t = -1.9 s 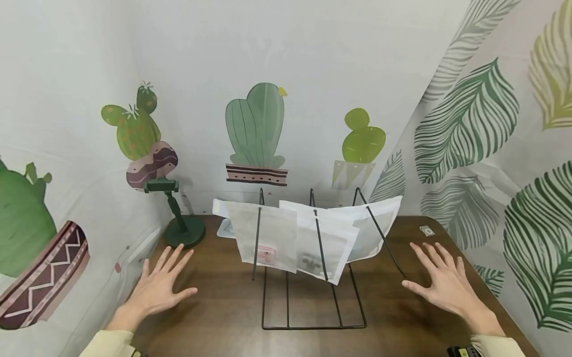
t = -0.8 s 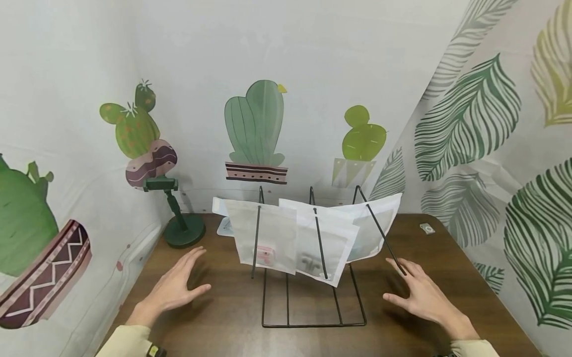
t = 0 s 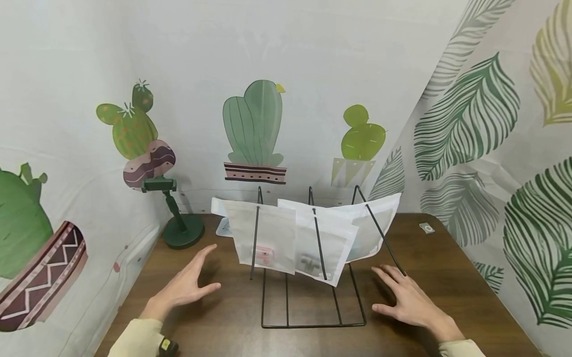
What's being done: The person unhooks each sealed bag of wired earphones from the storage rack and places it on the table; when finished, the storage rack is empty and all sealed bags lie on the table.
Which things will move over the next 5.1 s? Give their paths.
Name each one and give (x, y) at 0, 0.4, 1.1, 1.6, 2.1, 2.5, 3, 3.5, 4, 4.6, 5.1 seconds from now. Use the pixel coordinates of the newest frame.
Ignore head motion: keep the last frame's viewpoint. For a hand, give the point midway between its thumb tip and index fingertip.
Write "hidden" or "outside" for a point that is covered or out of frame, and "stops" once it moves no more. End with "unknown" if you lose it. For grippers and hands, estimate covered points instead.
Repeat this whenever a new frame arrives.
left hand: (218, 266) (223, 265) (233, 263) (238, 258) (244, 253) (246, 250) (247, 247) (253, 252) (256, 255) (253, 257) (251, 260)
right hand: (374, 288) (369, 290) (364, 297) (363, 300) stops

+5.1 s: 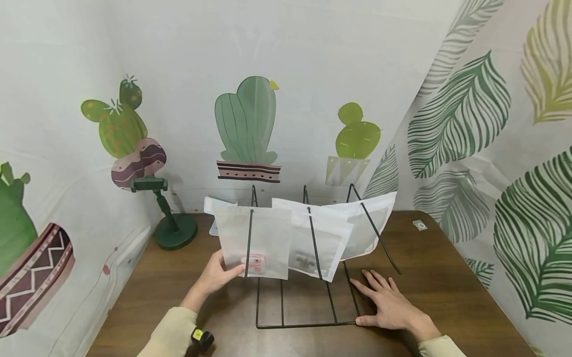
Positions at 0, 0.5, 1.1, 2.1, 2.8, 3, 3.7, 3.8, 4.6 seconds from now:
white sealed bag with pink earphones: (255, 243) (254, 246) (253, 253) (251, 263) (250, 271) (250, 273) (250, 279) (250, 280) (250, 288)
left hand: (245, 260) (245, 265) (242, 272) (241, 281) (241, 289) (240, 291) (241, 296) (240, 297) (240, 305)

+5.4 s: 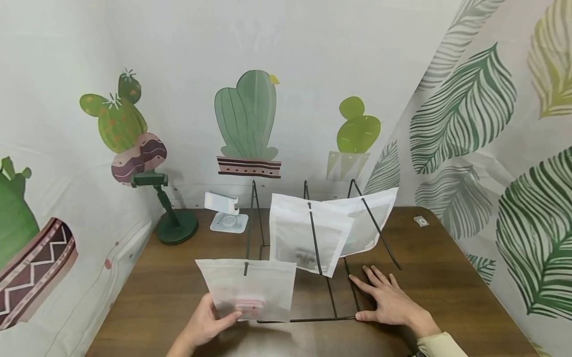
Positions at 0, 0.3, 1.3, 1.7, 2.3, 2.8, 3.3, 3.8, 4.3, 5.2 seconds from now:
white sealed bag with pink earphones: (249, 292) (250, 293) (249, 300) (248, 303) (243, 312) (228, 309) (225, 296) (223, 283) (222, 278) (225, 279)
left hand: (242, 307) (242, 308) (240, 316) (240, 318) (235, 327) (221, 329) (214, 316) (208, 309) (208, 299) (207, 294)

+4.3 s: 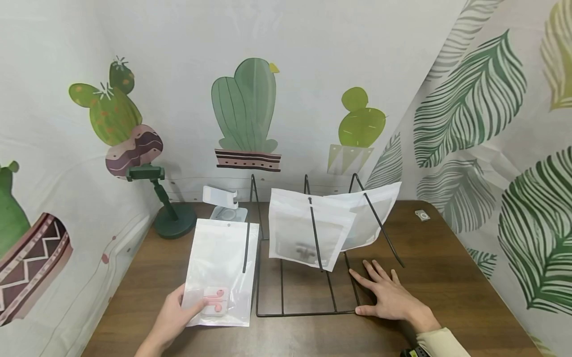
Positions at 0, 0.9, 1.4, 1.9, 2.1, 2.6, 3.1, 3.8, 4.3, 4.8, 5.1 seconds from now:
left hand: (207, 294) (206, 288) (205, 288) (203, 290) (204, 291) (205, 292) (206, 292) (212, 286) (225, 278) (243, 269) (251, 265)

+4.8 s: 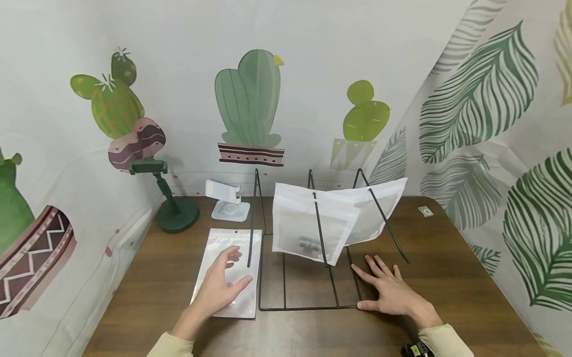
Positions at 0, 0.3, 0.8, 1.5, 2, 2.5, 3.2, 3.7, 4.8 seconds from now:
white sealed bag with dark earphones: (313, 226) (313, 226) (313, 226) (313, 226) (313, 226) (312, 229) (310, 229) (310, 231) (310, 240)
left hand: (246, 263) (254, 259) (265, 252) (274, 246) (281, 245) (283, 241) (283, 242) (283, 242) (282, 251)

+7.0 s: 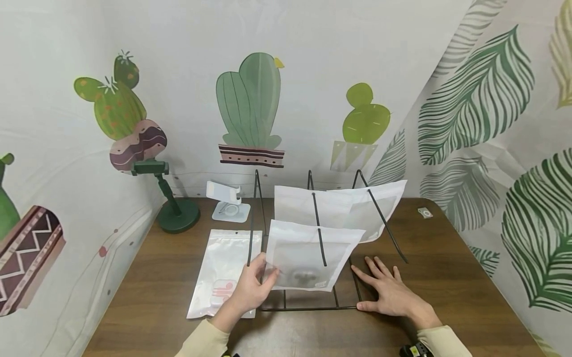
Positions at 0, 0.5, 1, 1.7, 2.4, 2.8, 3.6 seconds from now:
white sealed bag with dark earphones: (310, 257) (312, 261) (313, 267) (312, 273) (315, 279) (315, 285) (317, 293)
left hand: (279, 269) (281, 273) (281, 279) (280, 284) (281, 290) (281, 293) (282, 301)

